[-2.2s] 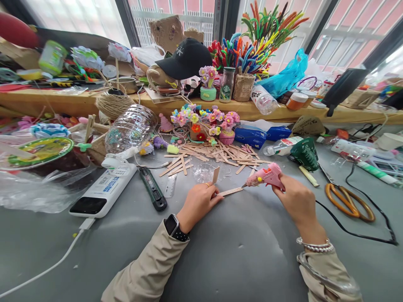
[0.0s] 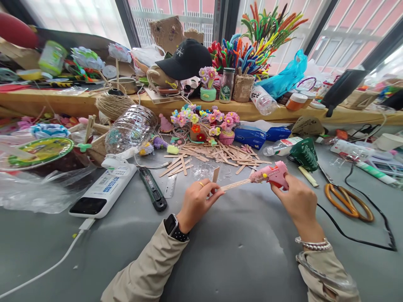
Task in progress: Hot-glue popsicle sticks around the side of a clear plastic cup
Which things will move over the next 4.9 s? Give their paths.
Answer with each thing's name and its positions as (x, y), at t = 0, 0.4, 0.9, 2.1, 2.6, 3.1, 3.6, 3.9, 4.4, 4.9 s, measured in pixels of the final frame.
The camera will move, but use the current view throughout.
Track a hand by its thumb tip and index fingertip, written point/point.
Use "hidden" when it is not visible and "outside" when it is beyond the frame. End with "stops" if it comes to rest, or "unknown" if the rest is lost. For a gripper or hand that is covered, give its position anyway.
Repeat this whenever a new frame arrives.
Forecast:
wooden popsicle stick: (235, 185) (232, 176) (231, 177) (245, 201) (247, 208) (245, 220) (245, 230) (247, 235) (236, 226) (239, 211)
left hand: (222, 192)/(218, 191) (217, 188)/(214, 185) (217, 188)/(215, 186) (228, 202)/(226, 199) (229, 204)/(227, 201) (230, 206)/(228, 207) (229, 207)/(229, 209) (230, 211)/(231, 212) (215, 187)/(213, 195) (219, 180)/(191, 155)
right hand: (273, 182)/(280, 180) (271, 180)/(284, 188) (268, 183)/(277, 185) (233, 190)/(231, 203) (231, 196)/(229, 211) (228, 205)/(229, 219) (229, 207)/(228, 218) (229, 215)/(229, 217) (232, 202)/(237, 206) (240, 191)/(246, 196)

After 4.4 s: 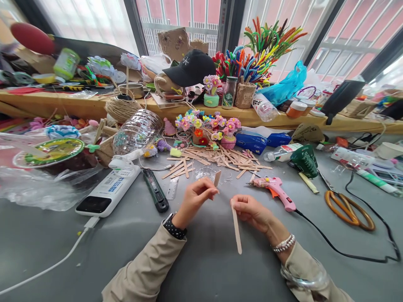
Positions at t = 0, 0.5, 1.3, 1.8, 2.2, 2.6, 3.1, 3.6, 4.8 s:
wooden popsicle stick: (237, 229) (239, 215) (233, 176) (225, 178) (223, 178) stops
clear plastic cup with sticks attached: (207, 175) (207, 178) (216, 178) stops
left hand: (217, 189)/(214, 197) (221, 183)/(194, 158) (215, 174)/(202, 164) (215, 173)/(204, 166) (216, 173)/(207, 168) (215, 174)/(208, 169) (216, 174)/(208, 168) (216, 174)/(208, 168) (221, 181)/(200, 165)
right hand: (233, 205)/(238, 210) (241, 195)/(246, 200) (235, 157)/(238, 164) (225, 163)/(230, 167) (223, 163)/(228, 167) (223, 163)/(227, 167) (223, 163)/(227, 168) (222, 163)/(225, 167) (220, 163)/(223, 167)

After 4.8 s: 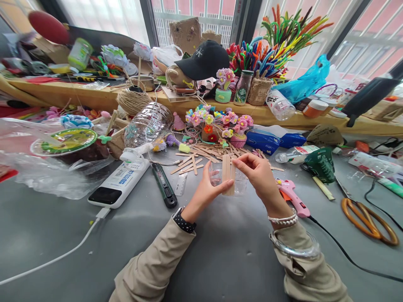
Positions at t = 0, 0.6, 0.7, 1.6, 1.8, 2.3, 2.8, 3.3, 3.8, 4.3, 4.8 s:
wooden popsicle stick: (232, 176) (232, 176) (232, 176) (232, 176) (232, 176) (232, 176) (234, 175) (239, 172) (233, 169) (232, 167) (223, 163)
clear plastic cup with sticks attached: (227, 178) (227, 177) (227, 177) (227, 177) (227, 177) (227, 177) (227, 175) (228, 175) (226, 173) (225, 171) (220, 165)
right hand: (233, 161)/(235, 166) (233, 163)/(234, 157) (232, 163)/(233, 154) (232, 164)/(230, 156) (232, 163)/(229, 156) (232, 163)/(230, 156) (234, 162)/(234, 157) (235, 161)/(236, 154) (230, 163)/(231, 150) (234, 161)/(234, 148) (227, 165)/(231, 150)

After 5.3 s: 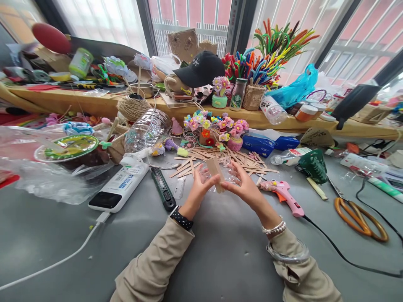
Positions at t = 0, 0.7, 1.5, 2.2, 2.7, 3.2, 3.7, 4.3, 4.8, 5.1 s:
wooden popsicle stick: (219, 174) (218, 176) (222, 175) (224, 176) (220, 175) (220, 175) (212, 170) (213, 171) (223, 174) (228, 177)
clear plastic cup with sticks attached: (219, 173) (219, 176) (221, 174) (220, 175) (219, 174) (218, 174) (214, 170) (214, 170) (222, 177) (224, 179)
left hand: (218, 174)/(205, 162) (222, 179)/(204, 162) (222, 177)/(207, 162) (223, 180)/(206, 163) (222, 180)/(200, 162) (222, 179)/(200, 162) (217, 174)/(197, 160) (218, 174)/(199, 160) (220, 176)/(207, 166) (225, 181)/(212, 165)
right hand: (222, 184)/(230, 161) (221, 190)/(231, 160) (225, 184)/(232, 161) (227, 177)/(233, 164) (223, 186)/(231, 161) (220, 189)/(232, 160) (222, 180)/(233, 162) (221, 181)/(230, 161) (225, 196)/(232, 159) (226, 200)/(232, 160)

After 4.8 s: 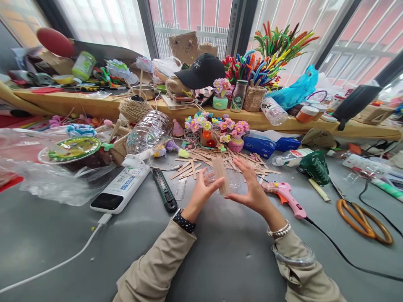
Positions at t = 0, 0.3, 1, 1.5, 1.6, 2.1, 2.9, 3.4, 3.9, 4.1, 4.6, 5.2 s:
wooden popsicle stick: (224, 175) (229, 179) (233, 183) (231, 183) stops
left hand: (222, 177)/(208, 167) (226, 182)/(213, 166) (230, 188)/(215, 166) stops
right hand: (226, 197)/(233, 161) (228, 202)/(233, 161) (227, 204)/(235, 163) stops

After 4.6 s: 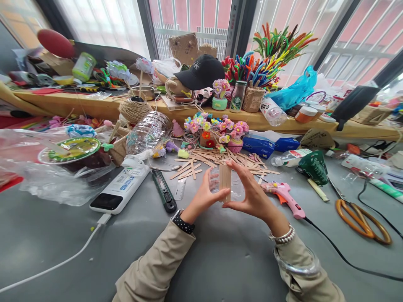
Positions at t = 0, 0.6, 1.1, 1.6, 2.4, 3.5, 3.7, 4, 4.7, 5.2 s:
wooden popsicle stick: (229, 182) (228, 182) (229, 181) (218, 174) (199, 166) stops
clear plastic cup with sticks attached: (225, 183) (225, 183) (225, 182) (217, 174) (201, 166) stops
left hand: (230, 189)/(214, 168) (230, 189)/(213, 167) (230, 189)/(210, 167) (218, 178)/(197, 161) (202, 169)/(182, 162) stops
right hand: (224, 205)/(230, 164) (224, 206)/(230, 163) (224, 206)/(231, 162) (223, 190)/(231, 163) (217, 177)/(227, 166) (226, 174)/(233, 168) (230, 172)/(228, 169) (231, 176)/(228, 170) (231, 174)/(226, 174) (229, 164)/(227, 166)

